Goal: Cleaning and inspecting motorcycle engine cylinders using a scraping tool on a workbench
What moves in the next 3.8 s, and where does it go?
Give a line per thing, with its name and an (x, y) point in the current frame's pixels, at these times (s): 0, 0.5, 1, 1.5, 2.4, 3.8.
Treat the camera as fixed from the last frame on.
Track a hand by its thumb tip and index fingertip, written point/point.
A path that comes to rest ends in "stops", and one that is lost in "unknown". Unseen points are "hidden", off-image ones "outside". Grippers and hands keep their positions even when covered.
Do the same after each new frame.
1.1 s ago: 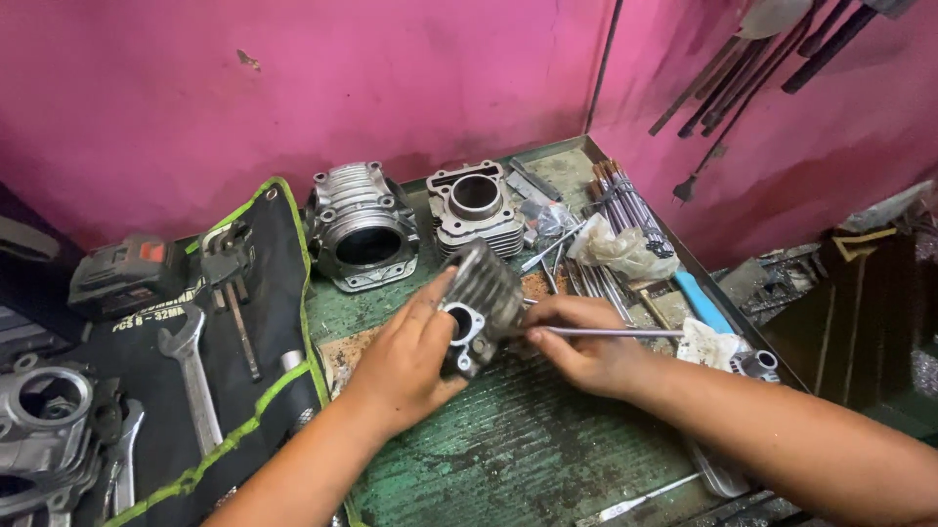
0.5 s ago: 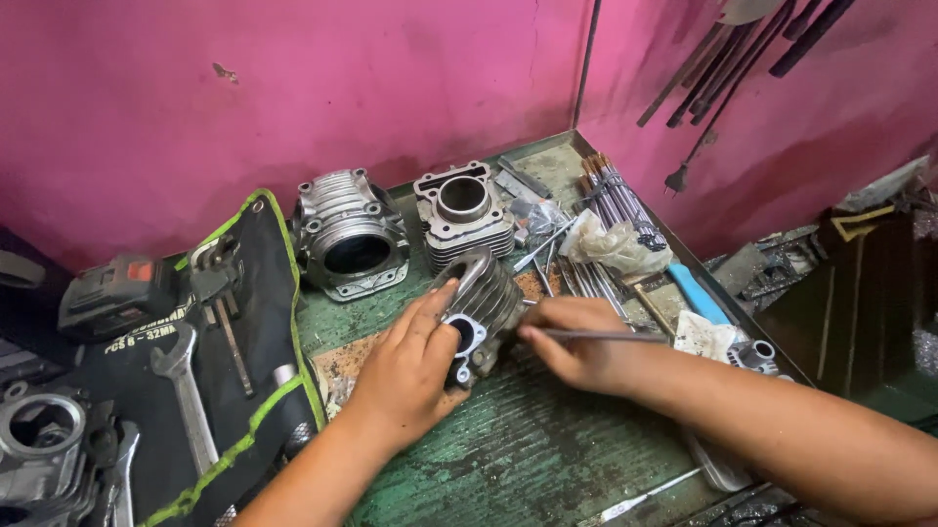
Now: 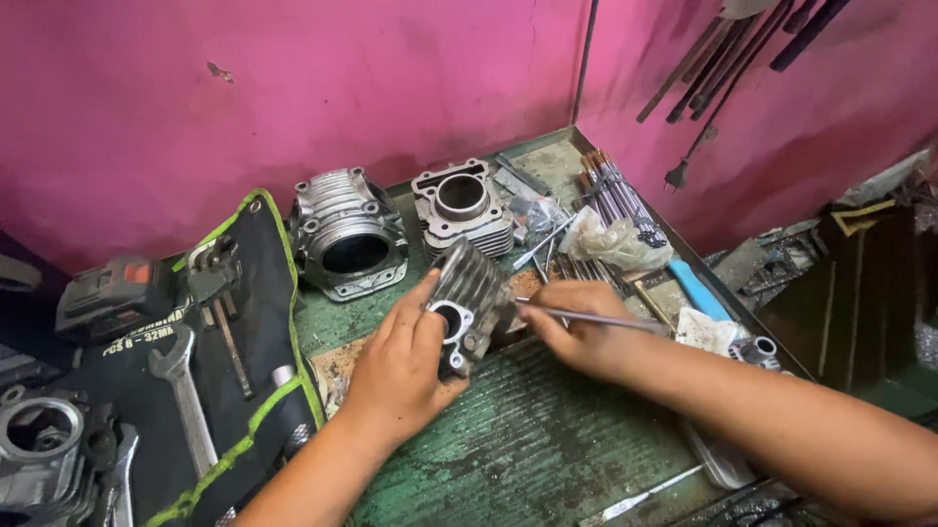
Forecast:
thin metal scraping tool: (589, 316) (584, 376) (586, 360) stops
left hand: (468, 381)/(434, 335) (465, 389)/(439, 341) (466, 389)/(440, 342) (459, 373)/(442, 335) stops
right hand: (521, 314)/(545, 331) (514, 361)/(539, 375) (516, 349)/(546, 363) (510, 345)/(544, 365) (513, 345)/(543, 361) (513, 333)/(541, 358)

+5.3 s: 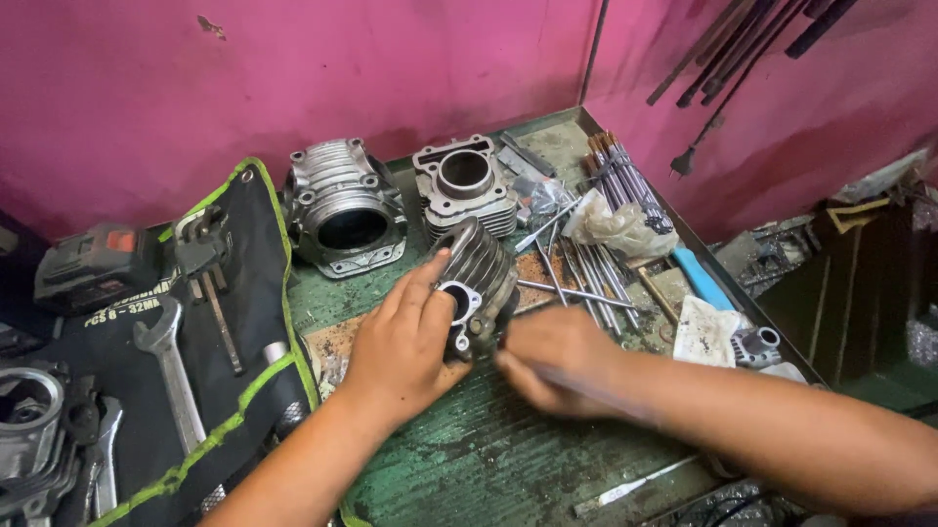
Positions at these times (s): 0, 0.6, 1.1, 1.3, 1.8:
thin metal scraping tool: (577, 385) (598, 330) (598, 336) (593, 348) (595, 348)
right hand: (500, 356)/(527, 378) (517, 311)/(546, 343) (517, 321)/(549, 350) (509, 330)/(545, 360) (511, 337)/(544, 366)

